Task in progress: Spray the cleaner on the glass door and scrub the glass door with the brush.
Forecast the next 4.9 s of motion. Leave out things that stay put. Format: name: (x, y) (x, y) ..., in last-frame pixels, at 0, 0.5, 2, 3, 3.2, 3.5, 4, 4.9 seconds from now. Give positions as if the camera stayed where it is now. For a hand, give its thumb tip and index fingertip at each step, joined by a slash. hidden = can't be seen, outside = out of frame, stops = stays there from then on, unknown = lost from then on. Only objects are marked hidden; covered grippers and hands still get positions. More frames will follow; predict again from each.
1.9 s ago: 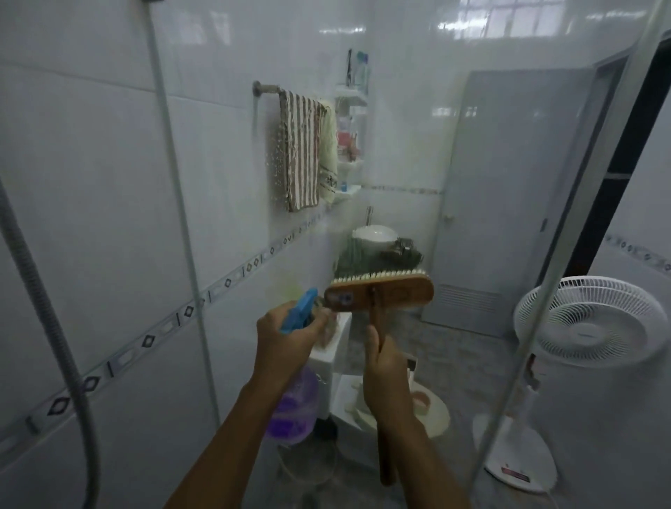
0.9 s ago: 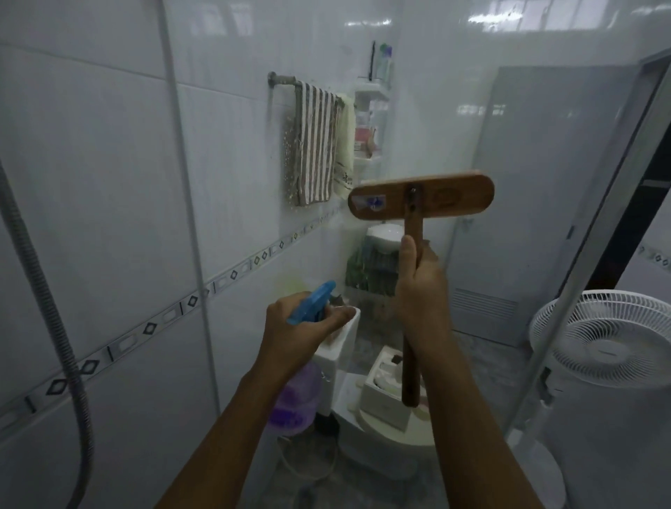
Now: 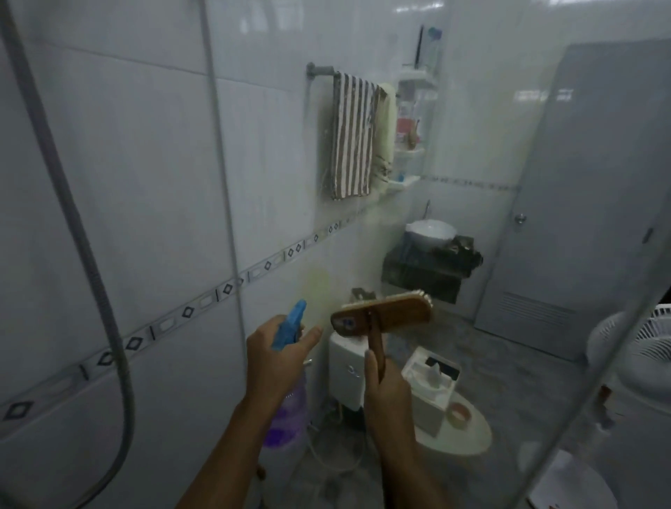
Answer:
wooden scrub brush: (377, 317) (354, 233) (309, 265) (313, 299) (314, 261) (318, 332) (324, 352) (299, 201)
purple spray bottle with blue nozzle: (286, 409) (268, 407) (240, 372) (228, 381) (231, 381) (237, 378) (241, 376) (231, 335)
left hand: (317, 326)/(300, 339) (307, 325)/(289, 345) (266, 295)/(256, 308) (254, 301)/(243, 319) (258, 301)/(249, 315) (266, 298)/(255, 316) (268, 297)/(258, 316) (262, 261)/(255, 271)
right hand: (370, 351)/(361, 365) (347, 264)/(337, 284) (296, 298)/(287, 307) (300, 330)/(290, 343) (302, 295)/(294, 306) (306, 361)/(297, 374) (309, 378)/(303, 390) (286, 228)/(275, 249)

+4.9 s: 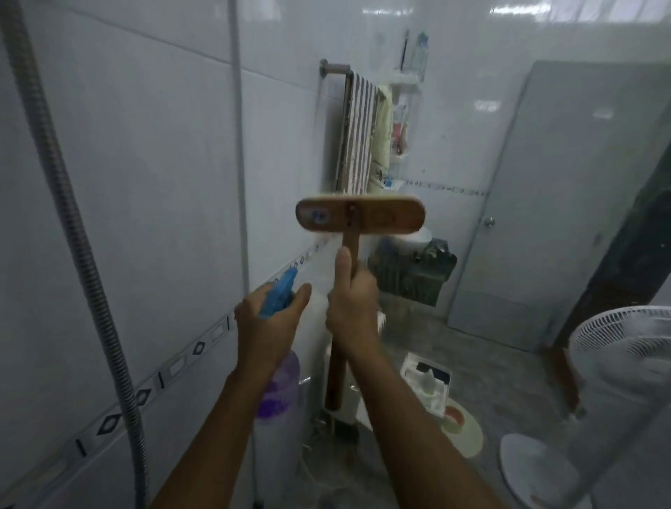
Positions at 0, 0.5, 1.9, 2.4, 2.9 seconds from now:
wooden scrub brush: (355, 218) outside outside outside (491, 98)
purple spray bottle with blue nozzle: (279, 380) (265, 292) (366, 154) (339, 233) (351, 235)
left hand: (307, 288)/(297, 299) (309, 185)/(289, 213) (440, 3)/(414, 34) (395, 106)/(373, 138) (416, 92)/(397, 105)
right hand: (342, 250)/(325, 273) outside/(436, 49) outside outside (486, 138)/(460, 187)

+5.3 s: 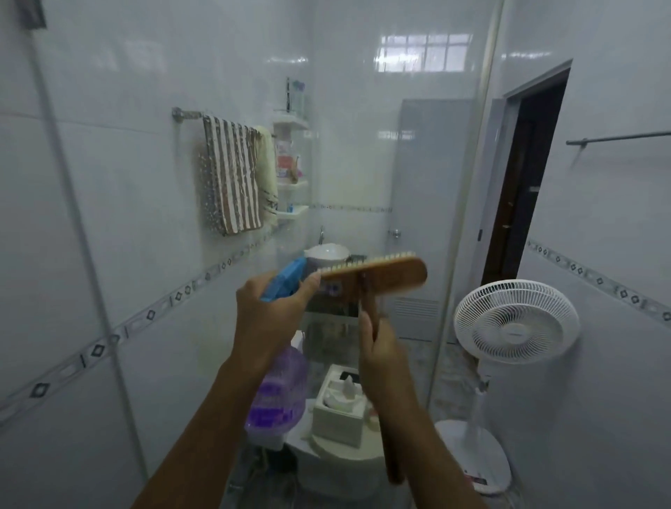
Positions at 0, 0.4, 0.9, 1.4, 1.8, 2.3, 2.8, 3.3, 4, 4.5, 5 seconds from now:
wooden scrub brush: (367, 279) (355, 281) (383, 206) (378, 284) (367, 276) (279, 373) (186, 350) (164, 356) (196, 233) (176, 213) (200, 131)
purple spray bottle with blue nozzle: (280, 378) (269, 407) (258, 437) (277, 499) (279, 497) outside outside outside (127, 421) (88, 346) (127, 356)
left hand: (314, 273)/(304, 286) (301, 297)/(293, 314) (292, 326)/(283, 341) (320, 389)/(308, 392) (316, 387)/(304, 392) (212, 406)/(200, 427) (139, 406)/(131, 424) (115, 407)/(109, 420) (163, 325)/(152, 344) (120, 242)/(108, 258) (147, 256)/(136, 280)
right hand: (363, 315)/(353, 327) (349, 320)/(340, 333) (375, 241)/(366, 255) (371, 315)/(360, 330) (362, 310)/(354, 326) (276, 410)/(274, 426) (183, 380)/(186, 394) (161, 386)/(174, 405) (193, 264)/(196, 291) (169, 244)/(172, 272) (201, 160)/(206, 199)

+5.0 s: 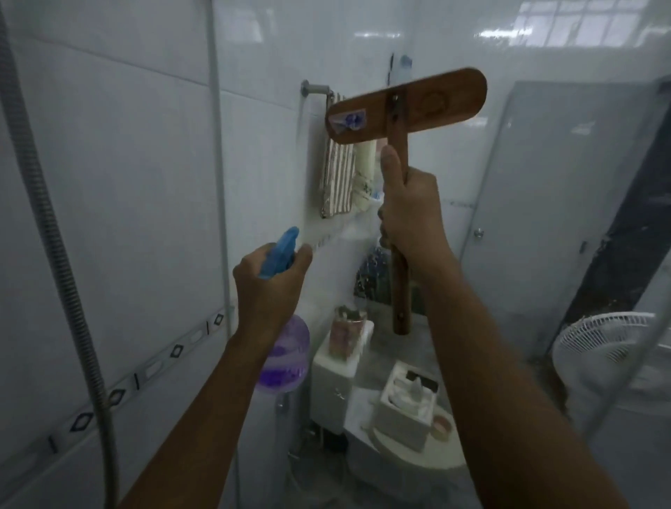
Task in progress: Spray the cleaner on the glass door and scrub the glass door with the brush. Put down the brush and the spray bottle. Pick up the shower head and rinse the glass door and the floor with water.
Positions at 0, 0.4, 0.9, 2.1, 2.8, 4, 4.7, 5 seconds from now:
wooden scrub brush: (399, 110) (367, 351) outside outside outside hidden hidden hidden
purple spray bottle with blue nozzle: (283, 348) (321, 417) outside outside outside hidden hidden hidden
metal shower hose: (71, 310) (71, 310) (71, 310) (71, 310) (71, 310) (71, 310) (72, 267) (70, 271)
left hand: (306, 245)/(294, 270) (307, 332)/(304, 354) outside outside outside outside (73, 145)/outside (37, 156)/(17, 165)
right hand: (390, 146)/(384, 190) (352, 388)/(342, 412) outside outside outside (108, 492)/(103, 471) outside outside

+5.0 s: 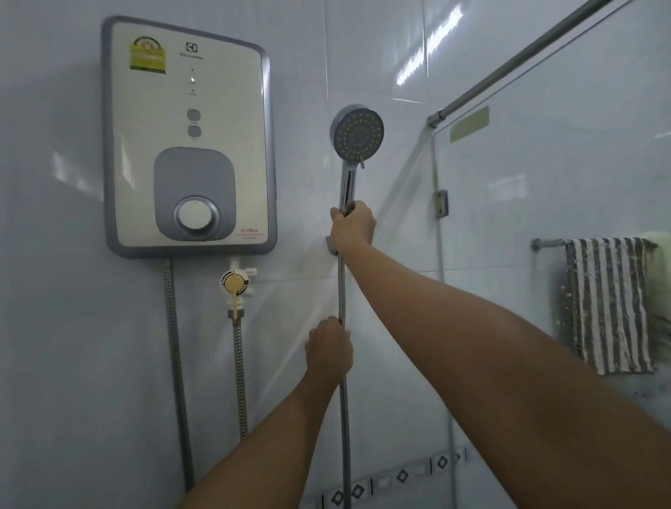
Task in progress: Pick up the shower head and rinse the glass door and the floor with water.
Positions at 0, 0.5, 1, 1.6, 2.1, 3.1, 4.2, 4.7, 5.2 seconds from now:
chrome shower head: (354, 153) (426, 185) (312, 473) outside outside (608, 233) outside hidden hidden
metal shower hose: (344, 388) (322, 366) outside outside outside (524, 418) outside outside hidden
left hand: (344, 327)/(338, 331) (311, 344)/(338, 380) outside outside outside (501, 378)/(490, 419) (642, 184)/(613, 252) outside unknown
right hand: (338, 210)/(343, 215) (372, 223)/(375, 226) outside outside outside (599, 288)/(594, 308) outside unknown

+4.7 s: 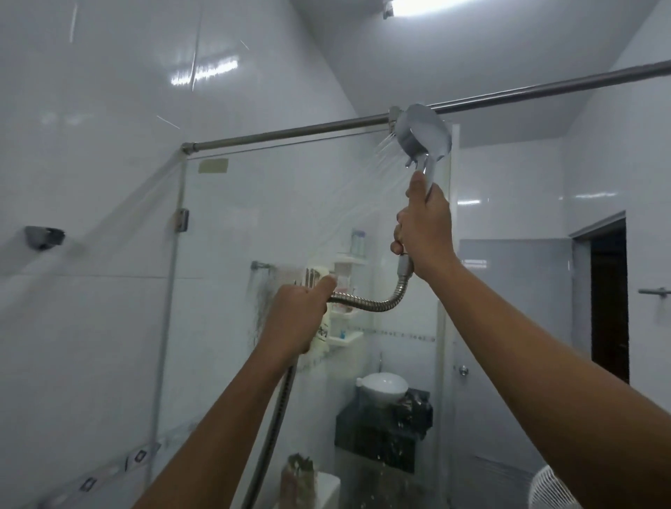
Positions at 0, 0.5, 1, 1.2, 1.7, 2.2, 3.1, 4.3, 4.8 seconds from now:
chrome shower head: (423, 147) (391, 298) (439, 295) (435, 316) (458, 253) (451, 173) (331, 301) outside hidden
metal shower hose: (341, 299) (375, 462) (427, 469) (440, 481) (417, 433) (354, 335) (283, 465) hidden hidden
left hand: (332, 276)/(321, 309) (367, 420)/(355, 471) (415, 425)/(405, 475) (432, 437)/(423, 484) (404, 396)/(395, 442) (343, 318)/(337, 349) (280, 445)/(267, 482) unknown
right hand: (420, 171)/(405, 195) (396, 315)/(392, 338) (446, 310)/(444, 340) (444, 332)/(441, 357) (464, 273)/(456, 303) (447, 197)/(430, 222) (325, 324)/(323, 338) unknown

